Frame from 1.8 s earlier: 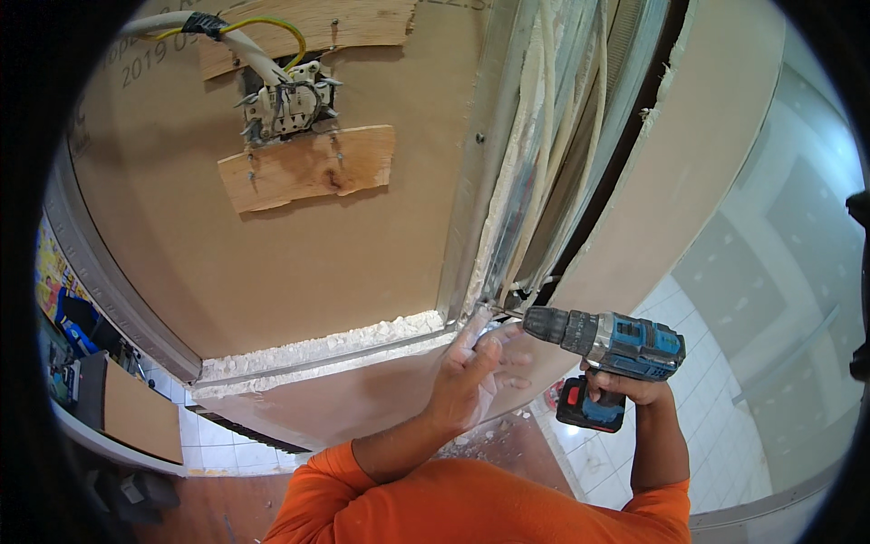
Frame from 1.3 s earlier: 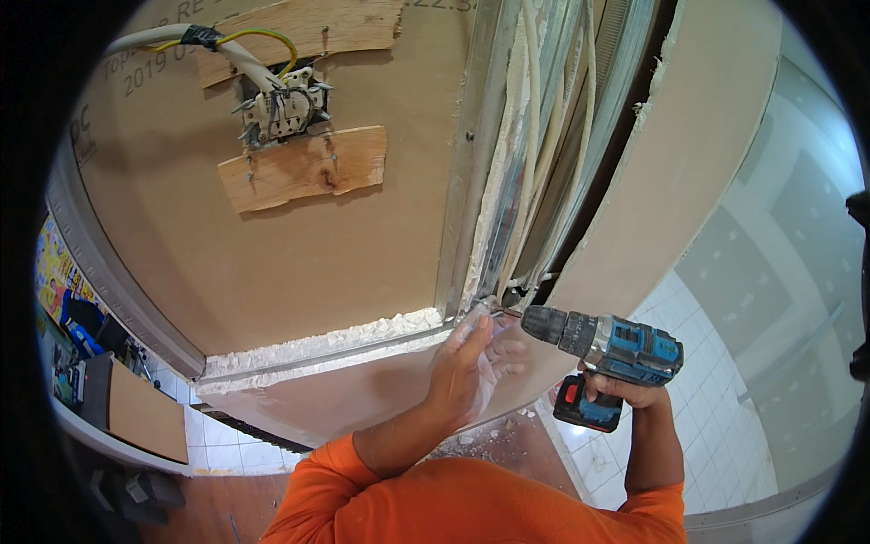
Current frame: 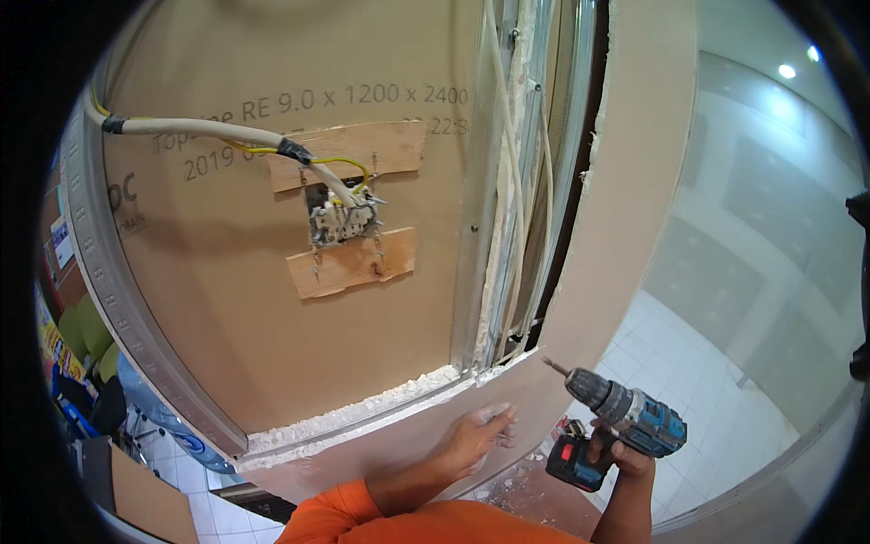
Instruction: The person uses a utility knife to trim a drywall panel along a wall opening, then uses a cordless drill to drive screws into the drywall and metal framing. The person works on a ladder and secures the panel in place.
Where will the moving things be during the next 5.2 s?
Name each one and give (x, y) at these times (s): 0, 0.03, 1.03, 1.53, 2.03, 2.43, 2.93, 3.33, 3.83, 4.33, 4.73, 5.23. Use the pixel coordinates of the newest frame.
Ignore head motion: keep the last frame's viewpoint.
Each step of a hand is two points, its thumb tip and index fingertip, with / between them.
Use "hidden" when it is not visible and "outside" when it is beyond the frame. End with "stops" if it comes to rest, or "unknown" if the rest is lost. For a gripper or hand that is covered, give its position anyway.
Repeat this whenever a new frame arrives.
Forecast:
blue and black cordless drill: (629, 423) (630, 422) (637, 369) (694, 228) (691, 217) (692, 216) (705, 197) (709, 192) (713, 189) (718, 191) (722, 188) (725, 193)
left hand: (510, 410)/(512, 404) (508, 413)/(507, 407) outside/(328, 516) (165, 379)/(107, 361) (185, 362)/(125, 341) (192, 369)/(148, 344) (195, 385)/(149, 354) (199, 393)/(150, 357) (199, 389)/(151, 355) (200, 391)/(154, 353) (204, 388)/(158, 348) (204, 386)/(158, 345)
right hand: (613, 449)/(605, 410) (613, 449)/(603, 410) (602, 391)/(607, 342) (660, 227)/(650, 210) (652, 222)/(647, 198) (657, 225)/(651, 206) (667, 224)/(676, 202) (674, 213)/(674, 191) (676, 209)/(677, 189) (678, 212)/(682, 193) (681, 212)/(684, 192) (685, 216)/(684, 197)

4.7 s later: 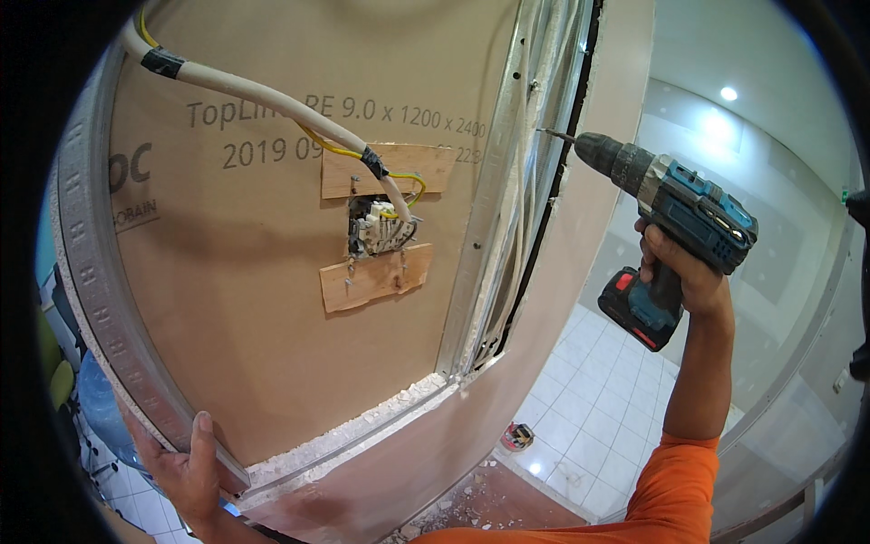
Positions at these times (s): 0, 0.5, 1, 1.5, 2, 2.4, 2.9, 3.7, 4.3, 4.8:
blue and black cordless drill: (678, 216) (680, 219) (680, 224) (689, 225) (696, 207) (699, 176) (690, 153) (692, 159) (694, 171) (689, 173)
left hand: (192, 420)/(132, 375) (191, 417)/(131, 371) (193, 417)/(132, 368) (193, 416)/(132, 370) (194, 414)/(135, 366) (196, 418)/(136, 366) (212, 420)/(142, 361) (217, 421)/(141, 353) stops
right hand: (649, 233)/(648, 218) (651, 236)/(647, 221) (650, 239)/(648, 225) (653, 244)/(654, 229) (659, 216)/(665, 217) (654, 190)/(665, 188) (640, 161)/(658, 175) (635, 167)/(657, 181) (651, 164)/(651, 173) (649, 163)/(647, 173)

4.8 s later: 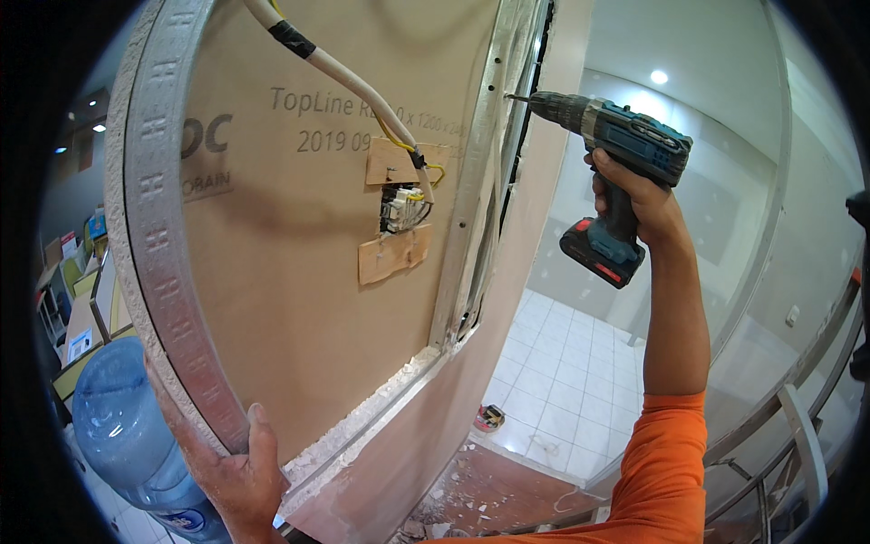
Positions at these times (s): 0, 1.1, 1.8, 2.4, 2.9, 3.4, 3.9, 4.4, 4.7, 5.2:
blue and black cordless drill: (624, 156) (621, 162) (620, 168) (620, 165) (620, 164) (620, 162) (620, 154) (604, 178) (587, 188) (583, 186)
left hand: (244, 421)/(157, 362) (235, 414)/(160, 361) (237, 414)/(159, 360) (238, 417)/(157, 356) (238, 416)/(156, 357) (240, 415)/(158, 359) (238, 415)/(159, 363) (235, 414)/(158, 363) (233, 413)/(155, 362) (216, 416)/(140, 375)
right hand: (595, 152)/(592, 159) (586, 159)/(587, 165) (587, 166)/(586, 173) (589, 161)/(586, 169) (587, 161)/(584, 168) (589, 158)/(588, 168) (588, 158)/(595, 169) (577, 175)/(571, 180) (564, 187)/(554, 184) (556, 190)/(553, 184)

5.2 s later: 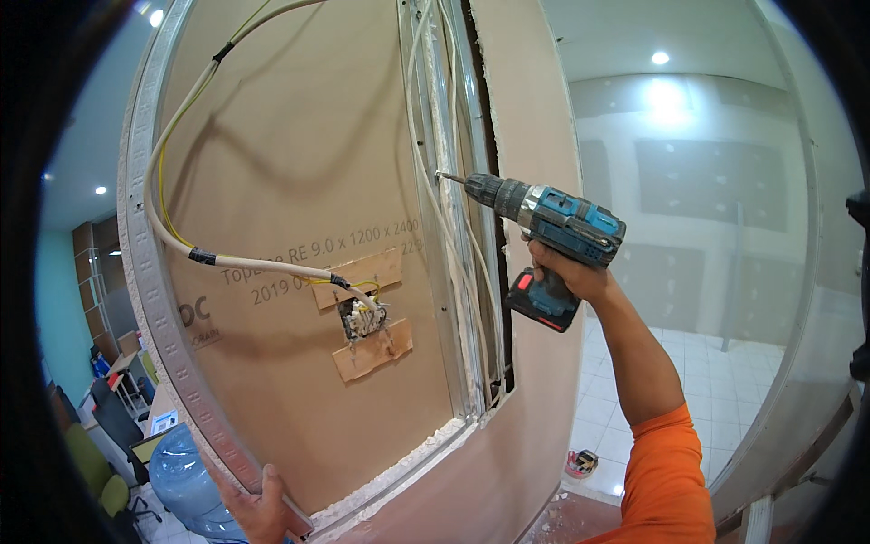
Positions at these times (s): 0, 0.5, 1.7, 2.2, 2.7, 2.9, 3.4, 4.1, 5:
blue and black cordless drill: (559, 231) (556, 226) (560, 199) (563, 190) (565, 190) (568, 190) (572, 191) (589, 214) (621, 424)
right hand: (527, 247)/(528, 240) (524, 246)/(527, 230) (529, 221)/(540, 221) (528, 215)/(547, 217) (535, 215)/(548, 214) (538, 214)/(551, 212) (542, 216)/(555, 215) (555, 232)/(569, 232) (621, 448)/(597, 421)

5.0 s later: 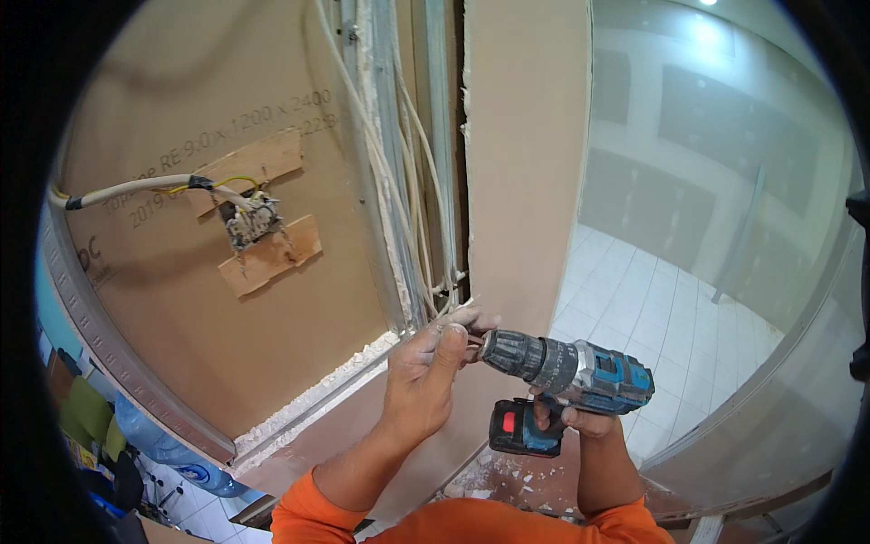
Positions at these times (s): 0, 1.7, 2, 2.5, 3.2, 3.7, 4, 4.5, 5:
blue and black cordless drill: (575, 385) (538, 464) (535, 462) (540, 479) outside (619, 516) (640, 474) (667, 392) (625, 361)
left hand: (455, 329)/(480, 312) (448, 388)/(479, 383) (443, 390)/(473, 385) (444, 395)/(478, 393) (424, 406)/(457, 375) (398, 368)/(392, 342) (404, 363)/(395, 340) (383, 386)/(386, 362) (391, 391)/(397, 360)
right hand: (568, 417)/(548, 372) (533, 496)/(502, 462) (529, 492)/(499, 460) (526, 507)/(502, 471) outside/(586, 542) (594, 535)/(601, 486) (623, 496)/(620, 458) (663, 409)/(641, 387) (622, 372)/(597, 361)

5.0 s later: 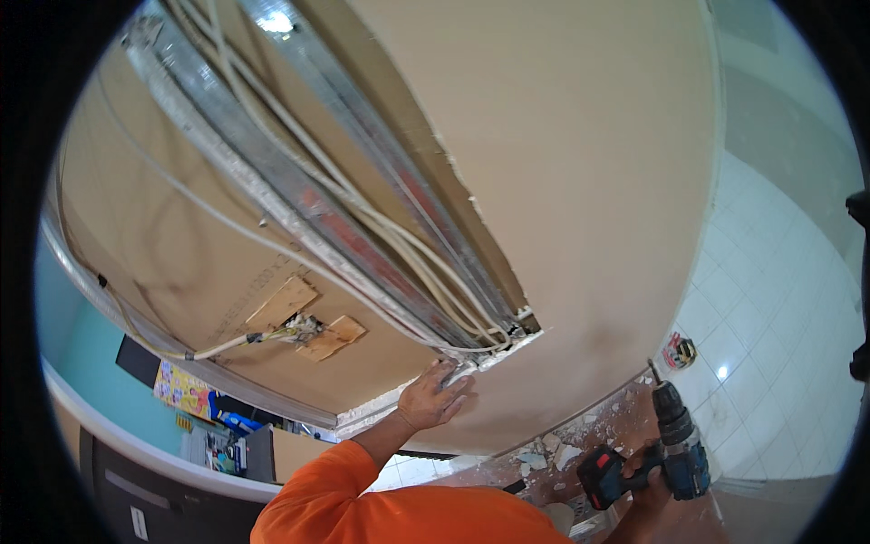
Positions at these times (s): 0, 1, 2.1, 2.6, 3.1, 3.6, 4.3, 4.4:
blue and black cordless drill: (669, 458) (635, 542) outside outside outside outside outside outside
left hand: (461, 398)/(467, 379) (469, 393)/(473, 376) (477, 391)/(479, 371) (303, 244)/(280, 218) (327, 241)/(339, 236) (345, 456)/(341, 415) (80, 232)/(52, 249) (86, 224)/(57, 244)
right hand: (651, 472)/(650, 440) (603, 539)/(638, 511) outside outside outside/(733, 542) outside/(725, 541) outside outside

